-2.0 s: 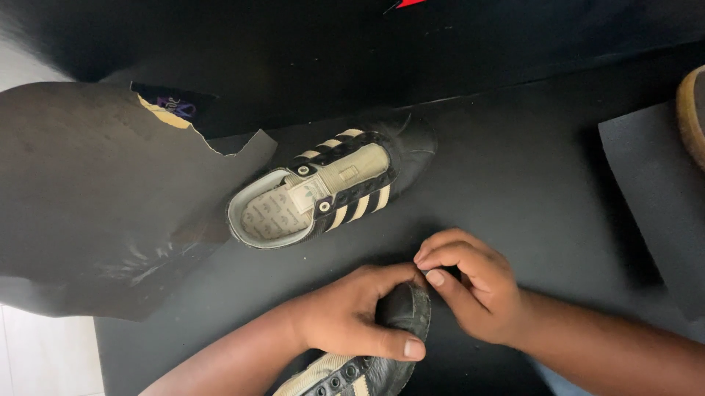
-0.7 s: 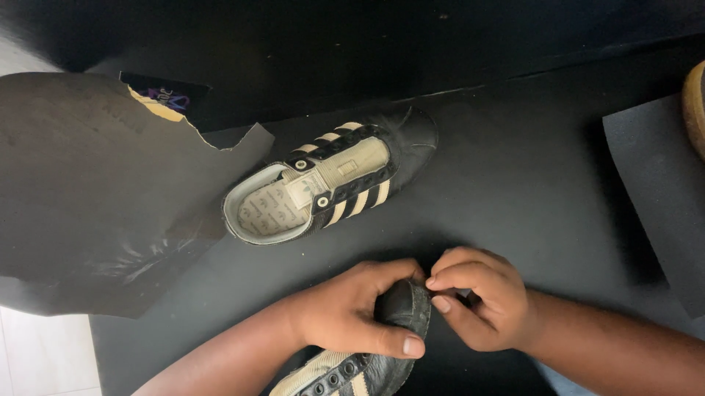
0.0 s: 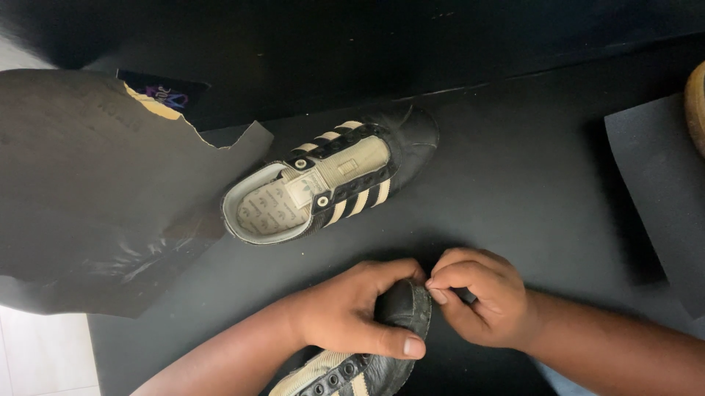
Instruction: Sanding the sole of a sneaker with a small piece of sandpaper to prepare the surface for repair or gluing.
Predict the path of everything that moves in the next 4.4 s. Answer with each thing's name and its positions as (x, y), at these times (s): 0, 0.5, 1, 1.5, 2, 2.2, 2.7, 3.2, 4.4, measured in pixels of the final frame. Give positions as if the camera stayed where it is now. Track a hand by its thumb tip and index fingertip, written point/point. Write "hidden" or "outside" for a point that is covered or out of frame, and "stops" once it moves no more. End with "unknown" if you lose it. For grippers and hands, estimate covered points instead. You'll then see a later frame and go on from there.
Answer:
small piece of sandpaper: (464, 295) (469, 304) (467, 302) (469, 307) (468, 305) (466, 303) (465, 300) hidden (453, 274)
right hand: (437, 289)/(430, 285) (438, 297)/(431, 291) (440, 298)/(433, 290) (439, 296)/(431, 292) (439, 297)/(432, 290) (439, 296)/(433, 291) (443, 291)/(437, 291) (444, 282)/(439, 274) (449, 274)/(445, 260)

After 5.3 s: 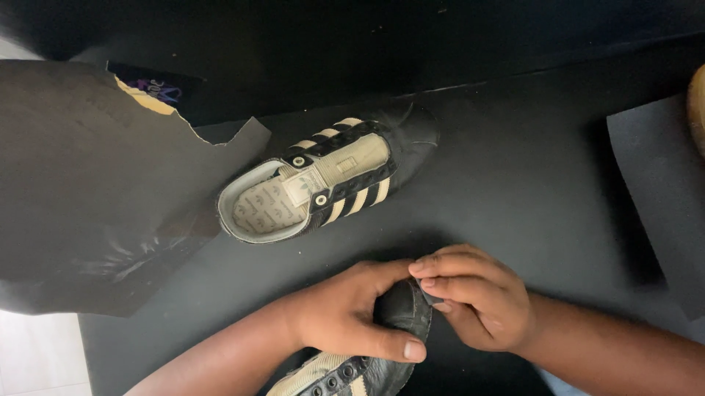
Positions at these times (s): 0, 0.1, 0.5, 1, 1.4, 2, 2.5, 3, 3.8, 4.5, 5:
small piece of sandpaper: (432, 295) (436, 308) (437, 313) (430, 291) (436, 313) (433, 302) (437, 314) (436, 280) (429, 286) (434, 305) (429, 279)
left hand: (421, 349)/(444, 294) (422, 353)/(436, 298) (423, 353)/(438, 295) (425, 349)/(438, 292) (424, 352)/(434, 298) (425, 351)/(434, 297) (424, 352)/(431, 302) (424, 349)/(431, 300) (426, 349)/(428, 302) (426, 355)/(421, 308) (425, 347)/(439, 288)
right hand: (445, 299)/(428, 286) (444, 313)/(430, 295) (445, 317)/(433, 302) (441, 293)/(428, 284) (448, 317)/(431, 302) (443, 307)/(431, 294) (442, 317)/(434, 304) (452, 282)/(436, 272) (440, 293)/(425, 284) (443, 306)/(430, 296) (440, 293)/(426, 287)

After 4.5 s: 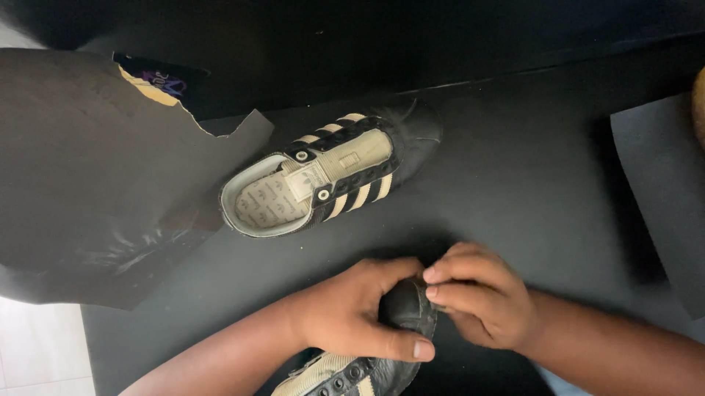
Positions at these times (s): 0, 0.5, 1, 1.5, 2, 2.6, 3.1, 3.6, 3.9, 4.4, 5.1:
small piece of sandpaper: (436, 301) (432, 275) (430, 273) (433, 280) (432, 276) (427, 272) (430, 277) (433, 297) (426, 278) (432, 306) (425, 286)
left hand: (429, 350)/(423, 305) (428, 342)/(441, 284) (430, 346)/(440, 291) (428, 345)/(432, 299) (427, 344)/(435, 295) (428, 343)/(440, 291) (427, 348)/(439, 292) (428, 350)/(420, 308) (428, 349)/(442, 294) (428, 355)/(427, 308) (427, 351)/(444, 296)
right hand: (445, 302)/(432, 292) (443, 289)/(429, 283) (441, 281)/(425, 274) (443, 288)/(429, 283) (443, 291)/(428, 282) (444, 287)/(426, 279) (444, 293)/(426, 282) (445, 303)/(429, 292) (437, 288)/(422, 280) (440, 304)/(429, 298) (437, 291)/(422, 281)

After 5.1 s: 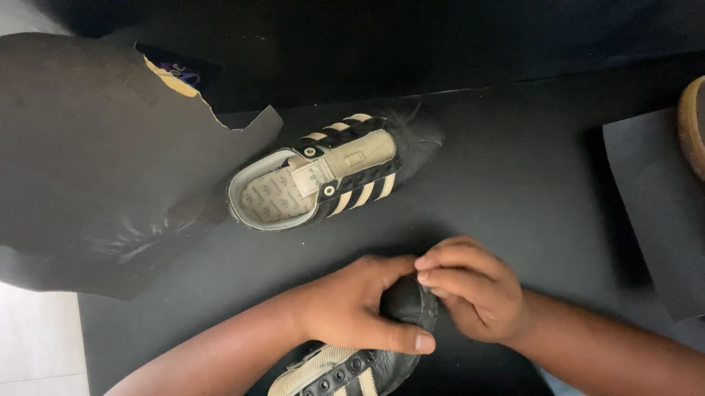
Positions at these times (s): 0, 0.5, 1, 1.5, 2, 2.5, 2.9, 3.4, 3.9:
small piece of sandpaper: (426, 280) (432, 306) (431, 300) (432, 302) (431, 298) (429, 284) (433, 303) (436, 311) (432, 287)
left hand: (429, 340)/(444, 290) (430, 348)/(427, 303) (430, 351)/(421, 306) (430, 346)/(421, 304) (428, 340)/(418, 300) (426, 339)/(424, 295) (426, 341)/(412, 303) (423, 341)/(418, 299) (423, 337)/(418, 299)
right hand: (438, 286)/(423, 276) (444, 310)/(429, 298) (442, 315)/(429, 303) (443, 311)/(431, 300) (443, 306)/(430, 293) (444, 296)/(429, 283) (441, 306)/(433, 297) (441, 313)/(435, 304) (445, 290)/(432, 284)

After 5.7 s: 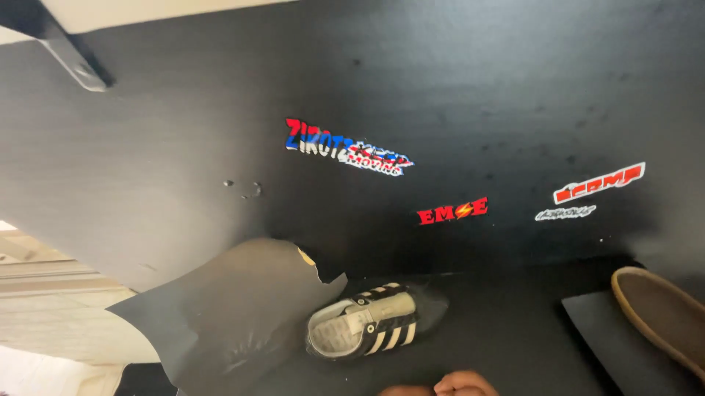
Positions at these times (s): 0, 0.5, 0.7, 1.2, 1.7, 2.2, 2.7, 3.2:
black sneaker with cream stripes: hidden hidden hidden (402, 385) (416, 394) outside stops
small piece of sandpaper: hidden hidden hidden hidden (439, 364) (433, 368) (433, 366) (433, 386)

